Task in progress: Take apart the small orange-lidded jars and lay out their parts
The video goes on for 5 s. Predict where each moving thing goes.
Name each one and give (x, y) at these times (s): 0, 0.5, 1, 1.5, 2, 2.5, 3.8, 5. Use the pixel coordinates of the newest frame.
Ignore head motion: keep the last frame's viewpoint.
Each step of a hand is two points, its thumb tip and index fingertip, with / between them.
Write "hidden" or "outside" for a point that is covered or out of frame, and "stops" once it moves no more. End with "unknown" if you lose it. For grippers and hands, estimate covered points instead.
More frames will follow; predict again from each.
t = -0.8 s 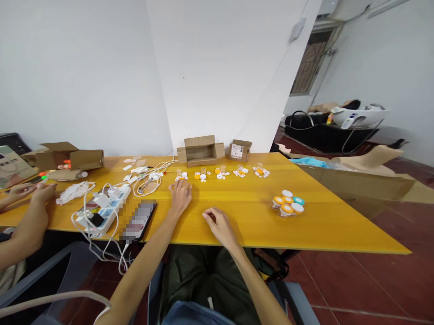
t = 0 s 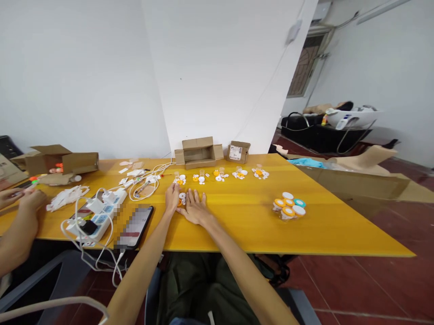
small orange-lidded jar: (278, 206) (278, 206) (278, 206) (278, 206) (278, 206) (278, 206) (207, 195) (206, 192)
left hand: (177, 184)/(179, 189) (172, 181)/(178, 186) (171, 182)/(176, 186) (179, 184)/(180, 181) (208, 205)/(212, 202) (207, 203)/(211, 200) (212, 198)/(209, 194) (211, 193)/(211, 190)
right hand: (175, 207)/(184, 195) (176, 208)/(185, 193) (174, 204)/(183, 191) (180, 212)/(189, 194) (245, 207)/(243, 193) (275, 205)/(271, 203) (206, 190)/(211, 197) (208, 190)/(208, 192)

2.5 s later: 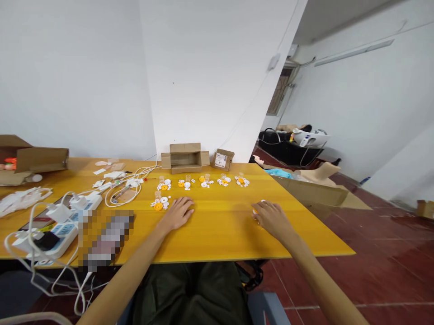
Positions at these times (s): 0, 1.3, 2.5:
small orange-lidded jar: (257, 213) (193, 201) (192, 198)
left hand: (192, 210)/(196, 207) (197, 205)/(195, 200) (196, 200)/(196, 197)
right hand: (255, 212)/(251, 210) (192, 196)/(196, 203) (194, 197)/(193, 199)

